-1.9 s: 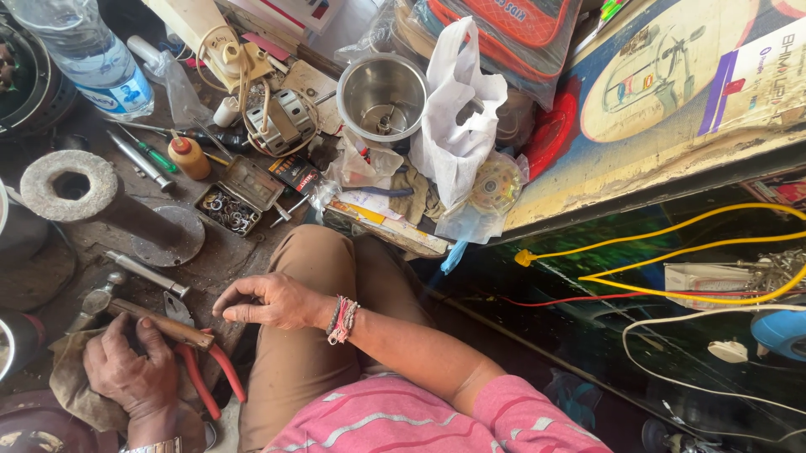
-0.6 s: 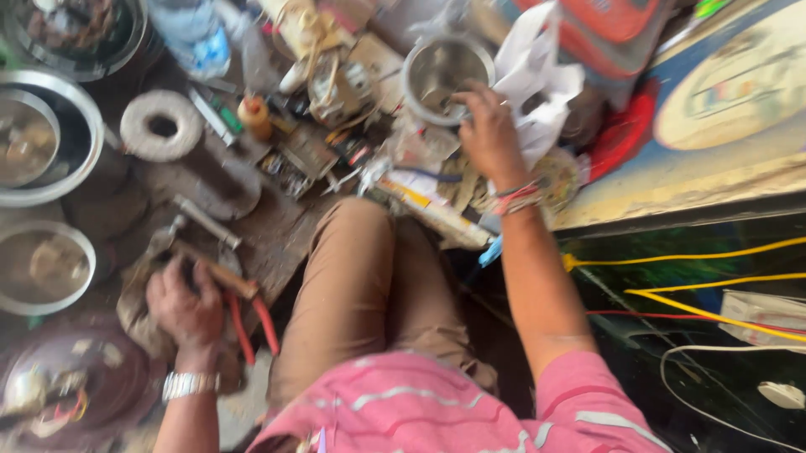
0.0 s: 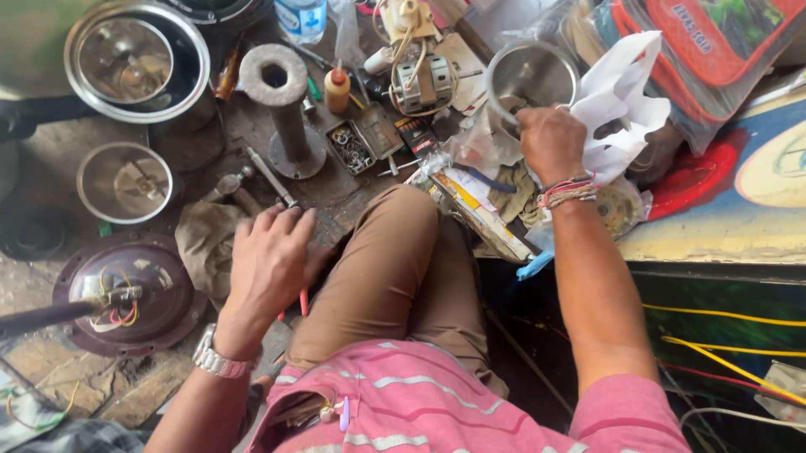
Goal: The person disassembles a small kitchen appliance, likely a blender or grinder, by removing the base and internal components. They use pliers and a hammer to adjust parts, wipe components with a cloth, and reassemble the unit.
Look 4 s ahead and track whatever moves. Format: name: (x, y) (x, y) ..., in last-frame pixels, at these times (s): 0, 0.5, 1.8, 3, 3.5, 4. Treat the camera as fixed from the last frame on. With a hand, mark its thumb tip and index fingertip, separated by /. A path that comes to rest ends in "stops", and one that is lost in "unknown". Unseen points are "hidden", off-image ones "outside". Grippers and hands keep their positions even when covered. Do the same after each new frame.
steel mixer jar with black base: (531, 86) (488, 65) (298, 228) (312, 190) (318, 186) (318, 186)
khaki cloth rag: (205, 245) (205, 245) (205, 245) (205, 245) (224, 279) (232, 197)
mixer blade with shaft: hidden hidden (306, 231) (310, 202) stops
small tin box of washers: (364, 138) (364, 138) (337, 143) hidden hidden hidden
left hand: (338, 254)/(323, 217) (307, 254)/(285, 202) (285, 281)/(277, 257) (305, 243)/(298, 220) (215, 265)/(225, 225) (228, 251)/(201, 233)
right hand: (522, 127)/(519, 124) (500, 138)/(481, 132) (326, 173)/(341, 127) (520, 17)/(532, 7) (412, 240)/(423, 244) (289, 259)/(283, 220)

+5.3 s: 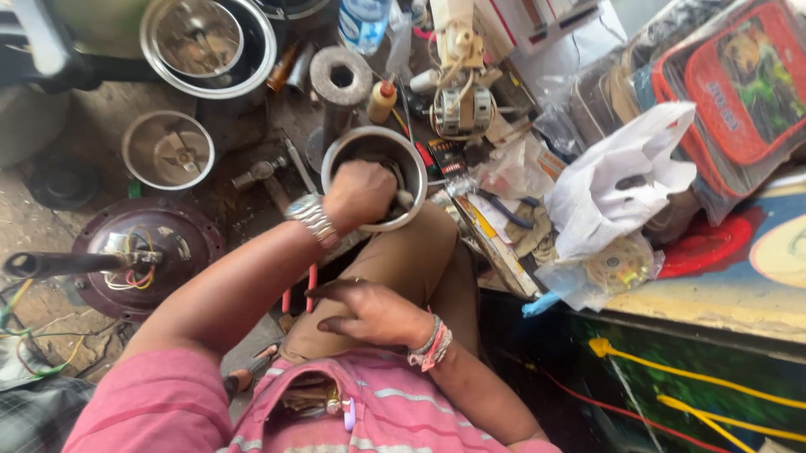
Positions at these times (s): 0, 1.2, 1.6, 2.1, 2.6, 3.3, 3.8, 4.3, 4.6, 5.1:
steel mixer jar with black base: (374, 177) (224, 203) (219, 218) (258, 225) (315, 214) (318, 221) (328, 227) (285, 229) (306, 215) (300, 213)
red-handled pliers: (300, 287) (294, 253) (301, 249) (450, 195) (477, 157) (470, 175) (462, 233) (435, 141) (433, 150) (433, 150)
small black coupler: hidden (237, 167) (243, 189) (305, 196) (367, 193) (386, 199) (356, 199) (325, 198) (349, 190) (339, 182)
left hand: (385, 187)/(380, 185) (202, 174)/(228, 165) (189, 177)/(221, 165) (235, 186)/(272, 177) (298, 170)/(341, 170) (316, 186)/(351, 192) (333, 209)/(354, 209) (331, 229)/(330, 207) (354, 222)/(353, 198) (351, 206)/(350, 194)
right hand: (325, 331)/(310, 295) (295, 261)/(314, 232) (314, 249)/(323, 217) (452, 206)/(446, 192) (477, 186)/(479, 161) (462, 202)/(458, 170) (492, 257)/(468, 253) (420, 171)/(425, 139) (366, 231)/(353, 172) (369, 180)/(380, 166)

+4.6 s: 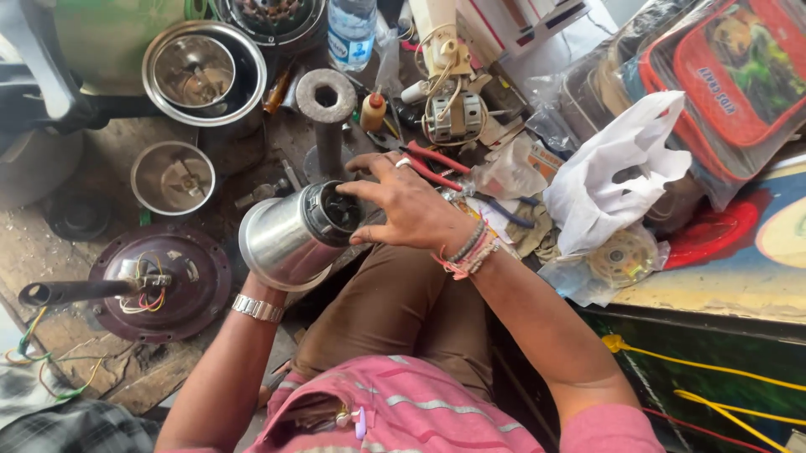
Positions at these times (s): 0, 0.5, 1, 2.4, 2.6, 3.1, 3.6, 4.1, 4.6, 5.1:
steel mixer jar with black base: (300, 234) (294, 232) (297, 234) (295, 222) (293, 226) (290, 231) (290, 240) (317, 238) (320, 238) (448, 178)
small black coupler: (340, 206) (331, 200) (343, 203) (354, 192) (352, 196) (369, 178) (367, 182) hidden hidden hidden
left hand: (348, 237)/(346, 214) (344, 222)/(343, 210) (342, 231)/(342, 220) (338, 221)/(350, 196) (337, 222)/(349, 199) (291, 203)/(311, 192) (321, 228)/(325, 209) (363, 242)/(363, 202) (371, 239)/(370, 201) (253, 231)/(254, 218)
right hand: (358, 245)/(342, 190) (357, 196)/(369, 182) (339, 219)/(347, 188) (352, 203)/(345, 183) (349, 208)/(342, 189) (372, 191)/(368, 179) (373, 181)/(372, 168) (338, 252)/(366, 171) (341, 248)/(384, 165) (476, 156)/(445, 135)

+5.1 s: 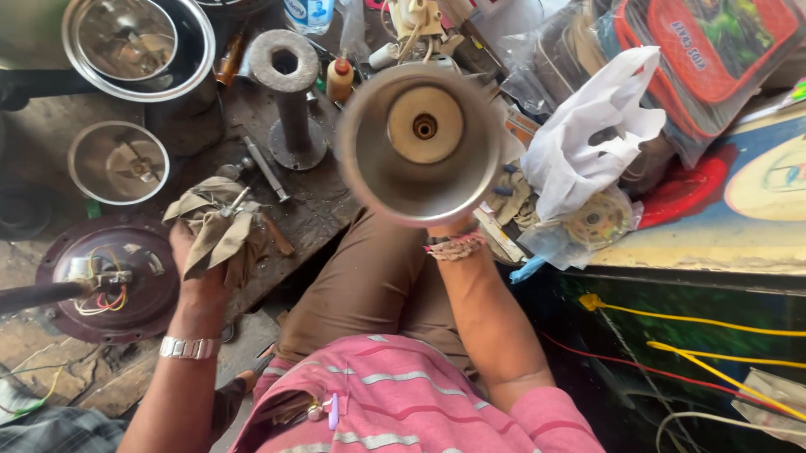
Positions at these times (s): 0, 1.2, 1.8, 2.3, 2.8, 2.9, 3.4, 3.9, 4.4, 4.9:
steel mixer jar with black base: (421, 143) (407, 146) (336, 153) (256, 32) (244, 56) stops
khaki cloth rag: (217, 226) (209, 212) (187, 238) stops
mixer blade with shaft: (230, 209) (271, 197) (271, 197) (271, 197) (271, 197) (271, 197) (271, 201) (296, 190) (313, 176) (306, 171)
left hand: (216, 214)/(215, 200) (212, 255)/(160, 175) (332, 228)/(288, 206) (276, 51)/(206, 6) unknown
right hand: (449, 117)/(414, 96) (400, 146)/(383, 119) (375, 173)/(375, 140) (353, 194)/(362, 161) (343, 199)/(342, 177) (337, 198)/(336, 178) (290, 204)/(287, 189) (308, 209)/(302, 203) (331, 180)/(318, 166) (324, 179)/(315, 171)

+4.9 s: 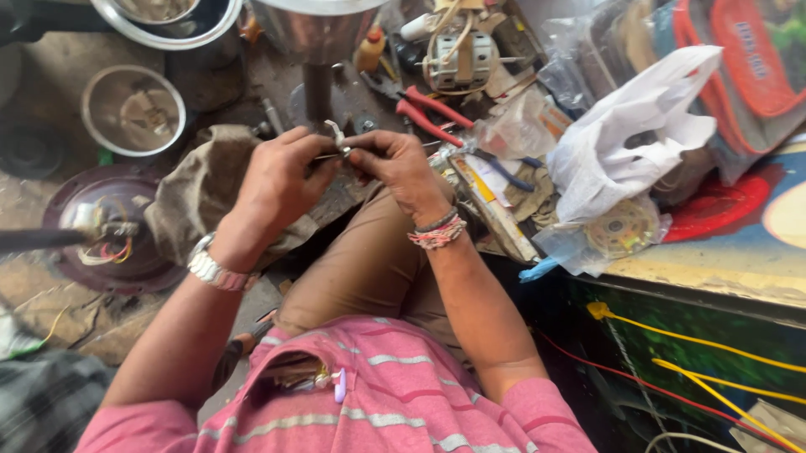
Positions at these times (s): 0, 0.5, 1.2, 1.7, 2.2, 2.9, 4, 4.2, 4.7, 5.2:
steel mixer jar with black base: (316, 25) (316, 25) (316, 25) (316, 25) (316, 25) (316, 25) outside outside outside outside
red-handled pliers: (421, 111) (407, 104) (354, 182) (352, 192) (347, 215) (379, 213) (429, 108) stops
mixer blade with shaft: (340, 147) (322, 143) (311, 127) (309, 131) (313, 147) (315, 160) (351, 166) stops
left hand: (334, 164)/(333, 149) (312, 145)/(319, 149) (300, 123)/(305, 122) (308, 139)/(304, 126) (322, 151)/(301, 151) (311, 135)/(302, 146) (358, 81)/outside (351, 63)/outside (234, 26)/outside (333, 75)/outside
right hand: (355, 157)/(346, 148) (424, 134)/(428, 111) (359, 233)/(343, 186) (354, 243)/(338, 204) (353, 258)/(333, 234) (379, 246)/(360, 221) (379, 162)/(377, 140) (373, 165)/(370, 146) (373, 160)/(375, 130) (375, 164)/(375, 137)

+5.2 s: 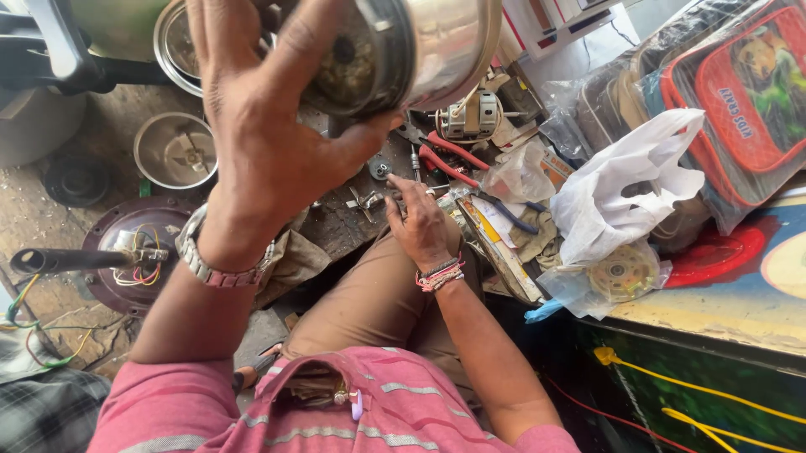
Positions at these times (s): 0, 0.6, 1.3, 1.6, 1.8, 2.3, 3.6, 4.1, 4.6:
steel mixer jar with black base: (397, 50) (350, 93) (345, 104) stops
khaki cloth rag: (287, 258) (287, 258) (287, 258) (287, 258) (287, 258) (230, 241) (268, 240) stops
wooden-handled hammer: hidden hidden hidden hidden hidden (275, 199) (350, 264) (389, 240) (531, 135)
steel punch rod: (314, 166) (314, 166) (314, 166) (314, 166) (314, 166) (314, 166) hidden hidden (300, 33)
left hand: (369, 123)/outside (369, 97)/(322, 2) (316, 209)/(325, 204) (309, 198)/(323, 191) (302, 194)/(313, 186) (278, 212)/(262, 196) (299, 206)/(309, 188) (314, 185)/(319, 173) (287, 7)/outside
right hand: (390, 199)/(392, 175) (388, 200)/(392, 174) (388, 202)/(388, 185) (388, 203)/(388, 190) (389, 206)/(388, 194) (389, 200)/(389, 189) (364, 295)/(364, 266) (394, 280)/(396, 257) (518, 197)/(545, 163)

